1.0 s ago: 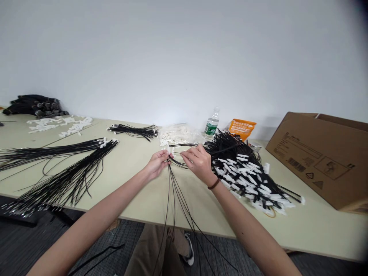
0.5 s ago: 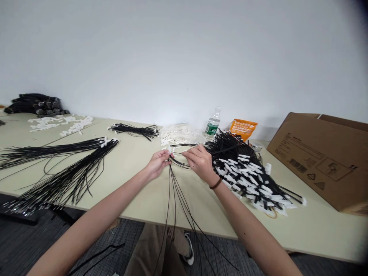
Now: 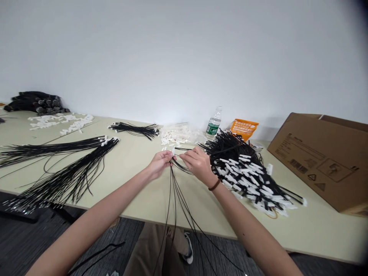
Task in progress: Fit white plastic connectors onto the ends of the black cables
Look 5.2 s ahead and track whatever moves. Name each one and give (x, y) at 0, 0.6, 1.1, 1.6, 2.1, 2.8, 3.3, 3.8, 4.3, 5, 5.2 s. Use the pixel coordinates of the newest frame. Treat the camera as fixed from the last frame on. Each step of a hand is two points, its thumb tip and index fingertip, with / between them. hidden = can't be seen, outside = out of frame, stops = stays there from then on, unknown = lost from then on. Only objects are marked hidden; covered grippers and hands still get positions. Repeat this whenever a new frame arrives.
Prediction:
left hand: (175, 154)/(174, 157) (175, 154)/(173, 156) (175, 154)/(172, 156) (169, 150)/(169, 153) (172, 151)/(171, 154) (174, 152)/(172, 154) (174, 152)/(172, 154) (174, 153)/(173, 155) (175, 153)/(174, 156) (171, 153)/(171, 154) (174, 154)/(173, 156)
right hand: (182, 157)/(181, 159) (178, 162)/(172, 160) (174, 166)/(169, 166) (216, 135)/(216, 134) (181, 155)/(180, 159) (182, 155)/(181, 160) (183, 155)/(181, 159) (182, 156)/(181, 159) (182, 156)/(179, 157) (177, 165)/(172, 163) (177, 165)/(173, 165)

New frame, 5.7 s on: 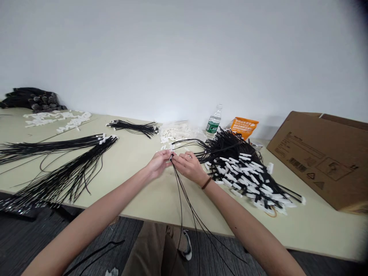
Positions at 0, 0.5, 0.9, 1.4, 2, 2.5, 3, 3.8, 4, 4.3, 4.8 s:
right hand: (176, 164)/(171, 163) (206, 136)/(204, 137) (186, 151)/(183, 151) (186, 152)/(183, 152) (182, 156)/(180, 156) (177, 161)/(172, 159) (174, 165)/(170, 166) (193, 145)/(190, 146) (183, 153)/(182, 157) stops

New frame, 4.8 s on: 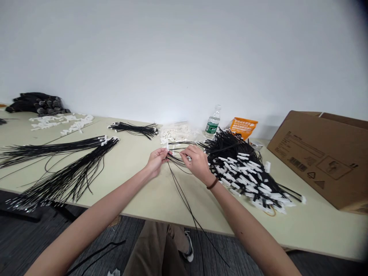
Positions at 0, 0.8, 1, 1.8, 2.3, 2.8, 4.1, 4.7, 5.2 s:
right hand: (182, 153)/(181, 156) (182, 154)/(181, 156) (180, 154)/(179, 158) (175, 164)/(169, 162) (173, 166)/(169, 166) (198, 140)/(195, 139) (186, 151)/(183, 151) (180, 156)/(179, 157) (171, 166)/(166, 167)

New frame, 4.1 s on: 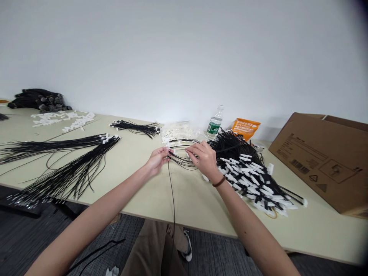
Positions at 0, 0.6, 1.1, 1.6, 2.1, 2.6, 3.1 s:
left hand: (172, 150)/(171, 152) (175, 152)/(174, 154) (165, 147)/(166, 149) (165, 146)/(166, 149) (174, 150)/(173, 152) stops
right hand: (188, 151)/(185, 151) (182, 155)/(181, 156) (173, 165)/(167, 167) (210, 136)/(208, 133) (181, 155)/(179, 159) (181, 155)/(180, 160) (181, 156)/(182, 162)

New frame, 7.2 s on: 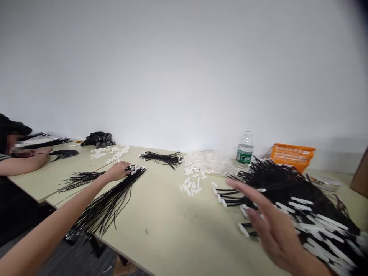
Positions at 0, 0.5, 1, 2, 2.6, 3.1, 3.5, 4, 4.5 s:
black cable bundle with white connector: (98, 176) (103, 176) (121, 183) (167, 202) (176, 206) (195, 213) (194, 218) (196, 220) (197, 221)
white plastic connector: hidden hidden hidden (196, 190) (199, 187) (203, 185) (201, 186) (198, 188) (198, 188)
right hand: (248, 217)/(237, 191) (225, 246)/(212, 231) (225, 243)/(213, 230) (196, 191)/(194, 192) (201, 183)/(200, 184) (207, 182)/(205, 184) (204, 183)/(205, 185) (201, 184)/(201, 185) (201, 185)/(201, 183)

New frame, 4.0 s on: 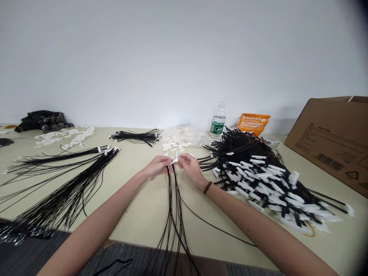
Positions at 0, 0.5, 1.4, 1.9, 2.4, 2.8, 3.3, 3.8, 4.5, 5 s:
black cable bundle with white connector: (174, 190) (174, 191) (181, 191) (178, 185) stops
white plastic connector: (175, 161) (175, 161) (173, 156) (170, 155) stops
left hand: (175, 160)/(175, 166) (177, 161)/(175, 165) (175, 159)/(173, 160) stops

